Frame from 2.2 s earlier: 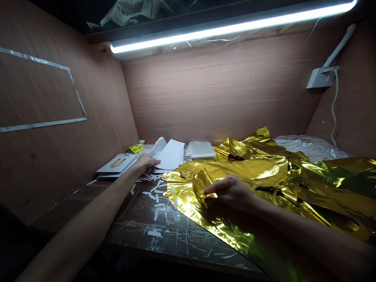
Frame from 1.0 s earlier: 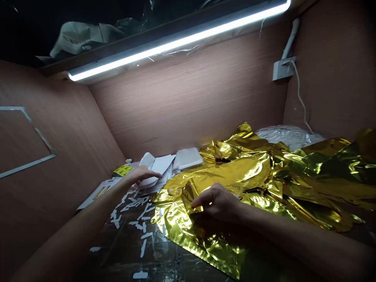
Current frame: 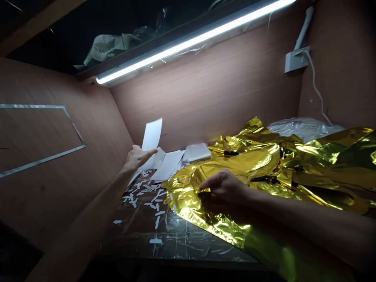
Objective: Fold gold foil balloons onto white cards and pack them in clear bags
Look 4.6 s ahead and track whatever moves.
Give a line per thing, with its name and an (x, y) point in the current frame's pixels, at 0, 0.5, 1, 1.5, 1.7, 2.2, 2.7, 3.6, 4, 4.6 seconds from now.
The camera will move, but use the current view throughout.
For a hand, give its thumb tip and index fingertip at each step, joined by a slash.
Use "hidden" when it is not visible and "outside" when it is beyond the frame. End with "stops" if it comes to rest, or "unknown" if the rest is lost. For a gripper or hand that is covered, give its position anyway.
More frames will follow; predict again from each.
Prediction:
folded gold foil balloon: (200, 182) (211, 165) (204, 191) (204, 201) (204, 199) (200, 203) (203, 206) (207, 209) (210, 214) (205, 208)
white card with printed back: (176, 171) (184, 180) (213, 205) (213, 205) (213, 205) (213, 205) (213, 205) (217, 215) (223, 213) (221, 202)
right hand: (209, 192)/(200, 189) (210, 169)/(206, 163) (209, 197)/(203, 199) (211, 199)/(202, 202) (206, 192)/(200, 185) (204, 195)/(195, 188) (205, 195)/(202, 195) (209, 188)/(204, 172) (208, 184)/(206, 183) (208, 179)/(209, 177)

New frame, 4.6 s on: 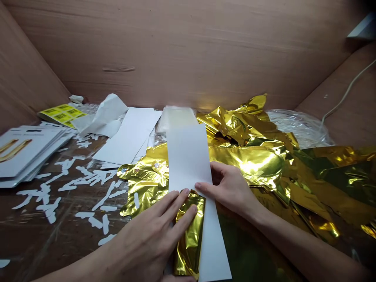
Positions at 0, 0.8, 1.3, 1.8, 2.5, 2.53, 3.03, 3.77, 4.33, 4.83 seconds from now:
white card with printed back: (193, 184) (192, 186) (190, 182) (190, 179) (189, 179) (189, 179) (190, 180) (179, 219) (169, 201) (171, 174)
left hand: outside/(198, 211) (180, 259)/(196, 213) (190, 272)/(196, 207) (191, 273)/(197, 211) (193, 274)/(196, 206) (192, 266)/(196, 206) (184, 247)/(198, 211) (181, 264)/(206, 237) (164, 214)/(154, 201) (169, 192)/(170, 177)
right hand: (198, 183)/(198, 176) (199, 189)/(198, 178) (197, 184)/(198, 176) (198, 185)/(196, 175) (197, 185)/(194, 174) (197, 185)/(194, 174) (203, 185)/(200, 179) (198, 227)/(188, 190) (195, 226)/(187, 193) (200, 227)/(188, 191)

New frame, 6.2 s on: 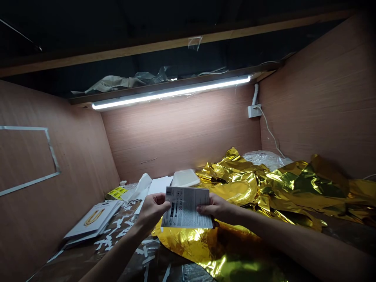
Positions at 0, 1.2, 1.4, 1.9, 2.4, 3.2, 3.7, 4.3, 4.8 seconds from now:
white card with printed back: (187, 208) (209, 173) (198, 184) (193, 203) (198, 201) (198, 198) (201, 203) (201, 201) (200, 191)
clear plastic bag: hidden (183, 177) (175, 164) (171, 184) (162, 175) (172, 177) (164, 174) (167, 173) (174, 175)
left hand: (172, 207)/(176, 204) (180, 170)/(179, 172) (174, 170)/(174, 169) (171, 185)/(171, 183) (167, 184)/(168, 182) (170, 185)/(172, 183) (167, 184)/(168, 182) (168, 184)/(169, 182) (177, 188)/(179, 184)
right hand: (197, 211)/(197, 213) (212, 177)/(211, 180) (204, 187)/(204, 188) (204, 205)/(202, 204) (207, 202)/(204, 200) (207, 199)/(205, 196) (209, 201)/(207, 200) (210, 199)/(206, 197) (207, 190)/(210, 195)

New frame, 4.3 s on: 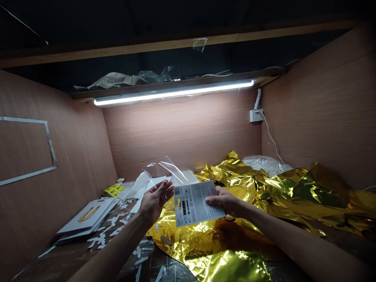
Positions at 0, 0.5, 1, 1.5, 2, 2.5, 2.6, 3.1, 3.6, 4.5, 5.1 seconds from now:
white card with printed back: (198, 203) (198, 193) (200, 189) (202, 185) (198, 189) (187, 188) (185, 189) (185, 189) (187, 192) stops
clear plastic bag: (166, 173) (172, 175) (167, 175) (169, 177) (170, 183) (174, 182) (174, 183) (180, 186) (183, 190) stops
left hand: (166, 184)/(167, 182) (175, 189)/(177, 185) (173, 188)/(177, 185) (175, 189)/(180, 187) (181, 192)/(182, 188) (184, 195)/(182, 195) (188, 197)/(187, 197) (178, 189)/(179, 190) (181, 191)/(180, 192) (182, 192)/(181, 192) (183, 193)/(183, 192)
right hand: (207, 202)/(203, 200) (205, 193)/(208, 197) unknown

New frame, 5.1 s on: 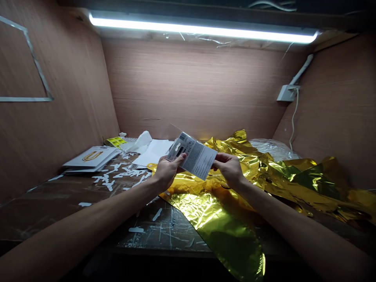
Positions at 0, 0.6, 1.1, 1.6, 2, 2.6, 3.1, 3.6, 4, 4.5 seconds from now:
white card with printed back: (193, 155) (190, 152) (190, 156) (194, 161) (186, 154) (187, 159) (185, 159) (184, 157) (177, 152) (176, 152)
clear plastic bag: (190, 153) (187, 150) (188, 154) (192, 158) (182, 151) (183, 156) (183, 157) (184, 157) (177, 152) (176, 152)
left hand: (188, 154)/(187, 154) (187, 153)/(184, 153) (189, 156)/(187, 154) (191, 157)/(190, 156) (180, 151)/(180, 151) (185, 157)/(185, 157) (191, 161)/(190, 160) (193, 163)/(192, 161) (181, 153)/(181, 155) (177, 151)/(178, 153)
right hand: (208, 161)/(208, 158) (218, 152)/(214, 152) (259, 145)/(264, 144) unknown

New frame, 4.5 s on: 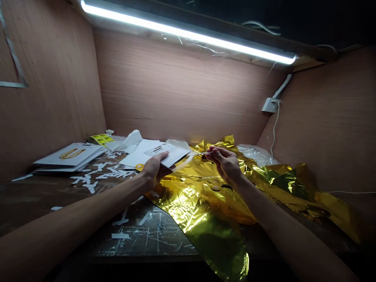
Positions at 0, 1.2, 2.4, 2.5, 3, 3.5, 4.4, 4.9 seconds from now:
white card with printed back: (167, 154) (177, 160) (174, 157) (173, 157) (170, 153) (173, 151) (174, 155) (173, 156)
clear plastic bag: (167, 154) (177, 159) (174, 157) (173, 157) (170, 153) (173, 151) (174, 155) (173, 156)
left hand: (169, 153)/(170, 154) (182, 163)/(181, 164) (178, 159)/(178, 160) (178, 159)/(178, 159) (177, 156)/(176, 154) (182, 160)/(180, 169) (183, 159)/(180, 164) (181, 157)/(180, 164)
right hand: (215, 148)/(212, 147) (203, 157)/(201, 152) (192, 171)/(187, 170) (191, 172)/(185, 170) (189, 176)/(180, 172) (194, 161)/(194, 159) (198, 160)/(200, 158) (191, 164)/(193, 164)

